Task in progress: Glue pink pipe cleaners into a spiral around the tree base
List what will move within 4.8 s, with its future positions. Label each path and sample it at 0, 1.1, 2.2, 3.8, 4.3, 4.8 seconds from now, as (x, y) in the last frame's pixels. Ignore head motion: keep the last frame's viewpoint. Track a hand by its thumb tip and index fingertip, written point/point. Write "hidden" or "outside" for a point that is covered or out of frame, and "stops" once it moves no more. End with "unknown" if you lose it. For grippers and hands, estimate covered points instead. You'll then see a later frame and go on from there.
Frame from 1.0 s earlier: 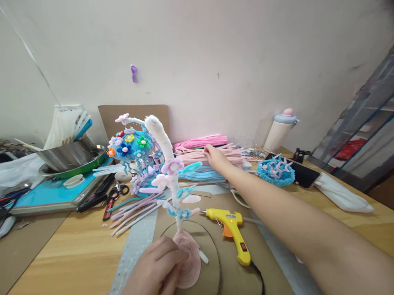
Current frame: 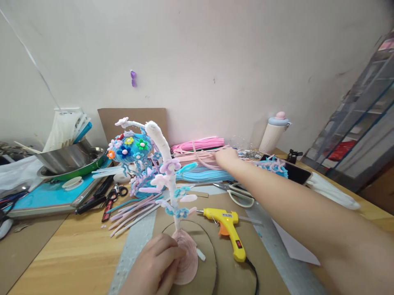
pipe cleaner tree on round cardboard base: (172, 188) (172, 200) stops
yellow hot glue gun: (228, 223) (228, 223) (228, 223) (229, 224) (233, 219) (269, 191)
light pink pipe cleaner: hidden (212, 259) outside hidden hidden (235, 294)
left hand: (177, 259)/(188, 259) (193, 270)/(194, 252) outside (204, 282)/(205, 283) unknown

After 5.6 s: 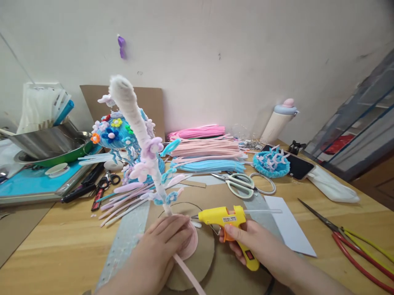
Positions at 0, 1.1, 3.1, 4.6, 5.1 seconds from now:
yellow hot glue gun: (231, 221) (231, 221) (236, 229) (237, 261) (242, 254)
light pink pipe cleaner: (185, 269) (191, 255) (190, 262) (192, 264) (199, 272)
right hand: (223, 221)/(223, 242) (224, 220)/(226, 243) (228, 235)/(232, 248) (237, 269)/(237, 271) (242, 261)/(242, 262)

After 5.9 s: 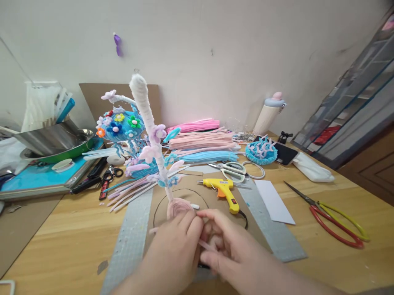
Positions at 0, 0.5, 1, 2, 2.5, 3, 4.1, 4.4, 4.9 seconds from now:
pipe cleaner tree on round cardboard base: (161, 166) (161, 166) (147, 179) (138, 186) (136, 188) stops
light pink pipe cleaner: (206, 246) (259, 224) (212, 186) (192, 201) (193, 204) (192, 206) hidden hidden hidden
left hand: (192, 239)/(204, 233) (170, 197)/(172, 194) (156, 219)/(155, 222) (180, 228)/(188, 219) (185, 226)/(189, 221) (185, 226)/(189, 222) (184, 226)/(189, 221) (184, 225)/(188, 218) (184, 226)/(185, 212)
right hand: (204, 246)/(195, 215) (240, 209)/(230, 205) (220, 186)/(211, 187) (200, 202)/(190, 202) (199, 203)/(191, 205) (199, 204)/(191, 206) (198, 208)/(187, 209) (198, 208)/(188, 210) (198, 209)/(190, 212)

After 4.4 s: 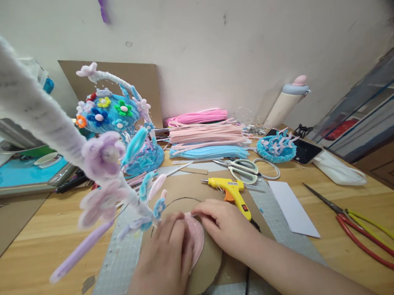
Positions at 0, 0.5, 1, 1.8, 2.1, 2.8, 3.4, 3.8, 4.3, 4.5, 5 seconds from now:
pipe cleaner tree on round cardboard base: (125, 193) (124, 191) (125, 191) (122, 191) (122, 191) (120, 190) (124, 189) (133, 187) (137, 187) stops
light pink pipe cleaner: hidden hidden hidden hidden hidden hidden (200, 214) hidden hidden hidden (202, 222)
left hand: (186, 238)/(190, 229) (186, 239)/(187, 222) (186, 239)/(188, 225) (185, 241)/(189, 225) (185, 240)/(189, 230) (187, 239)/(190, 228) (187, 237)/(187, 218) (186, 237)/(188, 219) stops
right hand: (203, 217)/(191, 217) (203, 217)/(194, 221) (203, 218)/(193, 221) (202, 218)/(194, 221) (203, 218)/(194, 221) (201, 218)/(195, 222) (210, 214)/(198, 216) (214, 222)/(195, 220) (212, 223)/(193, 222) (209, 223)/(195, 224) (211, 222)/(203, 229)

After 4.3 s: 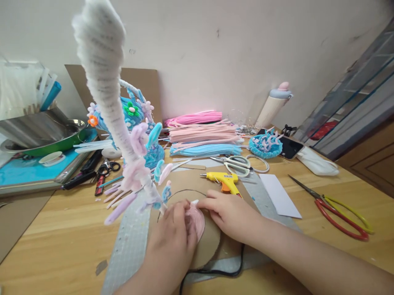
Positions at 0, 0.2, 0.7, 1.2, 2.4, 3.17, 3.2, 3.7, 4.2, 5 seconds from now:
light pink pipe cleaner: hidden hidden (202, 209) (270, 272) (250, 261) (253, 262) (252, 261) (248, 257) (243, 254) (243, 255)
right hand: (211, 208)/(195, 209) (209, 209)/(196, 211) (210, 208)/(203, 214) (218, 223)/(203, 220) (210, 208)/(201, 210) (216, 217)/(203, 214) (216, 217)/(203, 214) (220, 216)/(203, 209) (220, 214)/(206, 211) (221, 215)/(207, 213)

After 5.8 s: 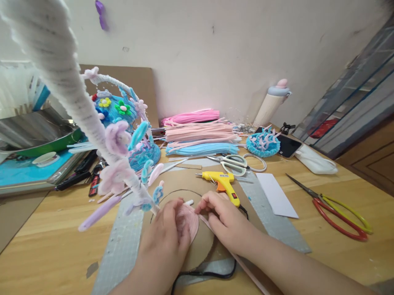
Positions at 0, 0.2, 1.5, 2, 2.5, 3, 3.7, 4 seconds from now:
pipe cleaner tree on round cardboard base: (129, 178) (128, 177) (132, 180) (132, 180) (132, 180) (132, 180) (137, 175) (153, 163)
light pink pipe cleaner: (235, 256) (236, 256) (268, 277) (276, 290) outside (265, 293) outside outside
left hand: (183, 223)/(182, 202) (182, 223)/(182, 202) (202, 169)/(198, 168) (194, 206)/(191, 200) (197, 227)/(192, 206) (126, 232)/(112, 210) (165, 248)/(146, 208) (155, 236)/(147, 197)
right hand: (215, 215)/(200, 213) (215, 215)/(200, 213) (213, 216)/(202, 214) (216, 218)/(202, 215) (216, 218)/(204, 216) (215, 217)/(200, 215) (213, 219)/(198, 203) (214, 218)/(199, 201)

